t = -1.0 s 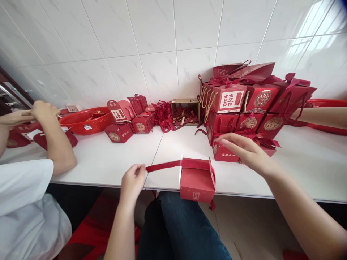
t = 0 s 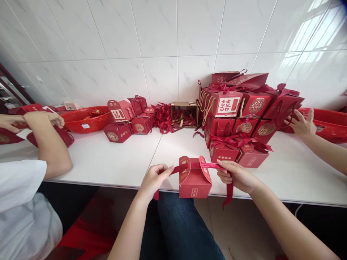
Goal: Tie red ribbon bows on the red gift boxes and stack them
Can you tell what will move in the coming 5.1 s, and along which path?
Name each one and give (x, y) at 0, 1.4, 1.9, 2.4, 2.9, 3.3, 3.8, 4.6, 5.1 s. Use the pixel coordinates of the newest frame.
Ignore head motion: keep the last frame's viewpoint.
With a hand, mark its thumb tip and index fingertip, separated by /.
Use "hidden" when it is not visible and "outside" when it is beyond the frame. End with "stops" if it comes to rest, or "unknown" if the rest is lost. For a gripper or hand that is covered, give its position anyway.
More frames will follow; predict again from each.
red gift box with gold print: (195, 180) (197, 179) (200, 180) (201, 183) (202, 183) (200, 182) (197, 181) stops
red satin ribbon: (198, 165) (196, 162) (199, 161) (198, 157) (200, 157) (201, 128) (193, 146) (197, 165) (195, 165)
left hand: (174, 166)/(168, 178) (145, 150)/(152, 150) (174, 113)/(175, 114) (182, 97)/(183, 109) (186, 92)/(192, 104) (208, 124)/(195, 101) (190, 136)/(190, 123) (145, 170)/(154, 163) (188, 166)/(183, 164)
right hand: (219, 160)/(228, 172) (240, 153)/(234, 154) (232, 113)/(230, 118) (219, 109)/(218, 108) (221, 107)/(223, 107) (207, 127)/(206, 135) (208, 144)/(192, 143) (250, 165)/(250, 169) (202, 165)/(211, 166)

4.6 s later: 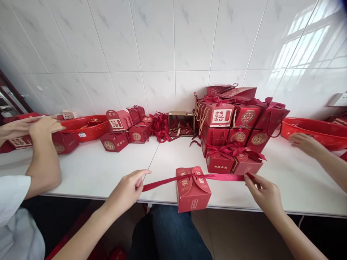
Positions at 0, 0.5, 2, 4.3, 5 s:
red gift box with gold print: (193, 191) (194, 191) (196, 202) (277, 162) (261, 162)
red satin ribbon: (193, 176) (192, 176) (195, 181) (272, 149) (262, 151)
left hand: (141, 182)/(151, 174) (184, 177)/(179, 175) (190, 187)/(195, 189) (175, 183)/(174, 174) (152, 164)/(143, 156)
right hand: (245, 176)/(246, 180) (199, 176)/(207, 177) (199, 188)/(200, 185) (262, 165)/(292, 155) (192, 185)/(186, 169)

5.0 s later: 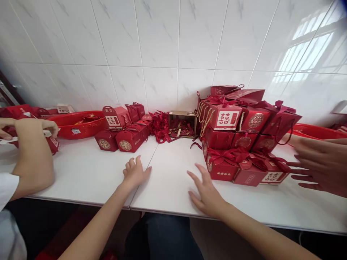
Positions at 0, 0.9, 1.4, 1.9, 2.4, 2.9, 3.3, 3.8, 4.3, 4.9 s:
red gift box with cord handle: (130, 140) (126, 138) (122, 143) (138, 158) (159, 170) (162, 170) (159, 171) stops
red satin ribbon: hidden (159, 136) (167, 144) (181, 170) (186, 164) (190, 160) (197, 204) (198, 204) (212, 203) (191, 192)
left hand: (150, 167)/(140, 157) (136, 147)/(116, 141) (132, 148)/(109, 146) (141, 167)/(120, 153) (155, 167)/(150, 151) (167, 179)/(169, 168) (198, 199)/(198, 193) (159, 198)/(150, 219) (151, 209)/(137, 228) (145, 184)/(140, 173)
right hand: (193, 192)/(187, 174) (156, 142)/(157, 139) (171, 143)/(172, 143) (180, 160)/(180, 163) (188, 155)/(189, 153) (194, 150)/(189, 152) (196, 185)/(189, 192) (239, 197)/(254, 216) (337, 163)/(338, 175) (256, 168)/(256, 150)

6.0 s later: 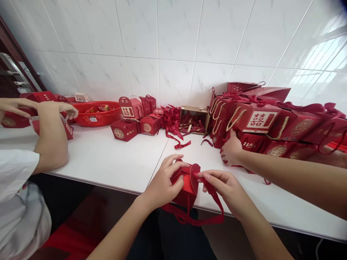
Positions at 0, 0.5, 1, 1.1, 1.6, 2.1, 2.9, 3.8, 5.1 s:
red satin ribbon: (211, 217) (208, 213) (214, 165) (223, 169) (181, 169) (178, 168) (185, 170) (190, 170) (189, 172)
left hand: (180, 177)/(190, 168) (184, 170)/(188, 173) (175, 170)/(171, 157) (173, 168)/(167, 159) (167, 164)/(160, 158) (173, 160)/(173, 170) (163, 160)/(162, 161) (166, 168)/(169, 175) (158, 188)/(152, 186)
right hand: (203, 174)/(195, 174) (200, 172)/(195, 171) (246, 152)/(242, 153) (275, 155)/(269, 159) (182, 167)/(180, 173) (180, 169)/(177, 175) (204, 187)/(205, 186) (220, 173)/(217, 171) (223, 197)/(226, 188)

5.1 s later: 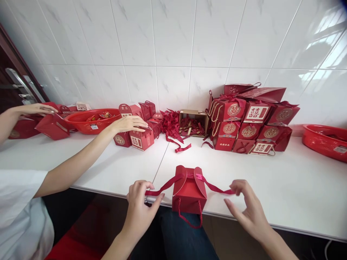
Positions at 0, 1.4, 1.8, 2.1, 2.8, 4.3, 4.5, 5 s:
red gift box with cord handle: (189, 191) (191, 192) (192, 195) (196, 197) (196, 198) (193, 191) stops
red satin ribbon: (190, 176) (192, 173) (192, 173) (196, 173) (201, 130) (192, 179) stops
left hand: (160, 193)/(154, 191) (146, 149)/(145, 148) (178, 127)/(176, 126) (188, 121)/(189, 127) (204, 136)/(199, 140) (136, 193)/(134, 196) (164, 178)/(163, 179) (185, 178)/(176, 183)
right hand: (226, 199)/(228, 191) (238, 156)/(236, 154) (232, 125)/(223, 131) (222, 120)/(218, 121) (202, 134)/(197, 134) (243, 176)/(242, 172) (224, 171)/(222, 170) (203, 175)/(211, 179)

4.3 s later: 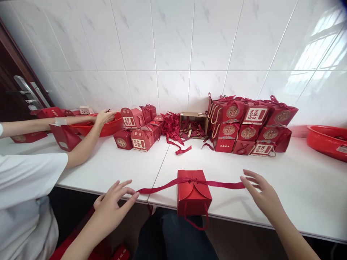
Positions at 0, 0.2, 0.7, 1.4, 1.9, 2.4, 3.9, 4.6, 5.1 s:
red gift box with cord handle: (194, 193) (194, 193) (193, 193) (197, 200) (196, 202) (197, 206) (197, 202) (203, 149) (204, 138)
red satin ribbon: (192, 181) (192, 181) (192, 181) (195, 183) (197, 181) (196, 191) (197, 190) (203, 142) (204, 132)
left hand: (138, 195)/(136, 198) (165, 180)/(164, 181) (185, 180)/(177, 185) (189, 180)/(195, 180) (187, 188)/(200, 186) (192, 196)/(195, 196) (180, 183)/(178, 191) (179, 184)/(177, 174) (184, 164)/(181, 157)
right hand: (242, 178)/(242, 174) (224, 173)/(222, 172) (203, 177)/(211, 181) (204, 181)/(202, 186) (199, 187)/(203, 192) (201, 199)/(201, 200) (214, 200)/(215, 198) (202, 152)/(203, 143) (201, 149)/(200, 141)

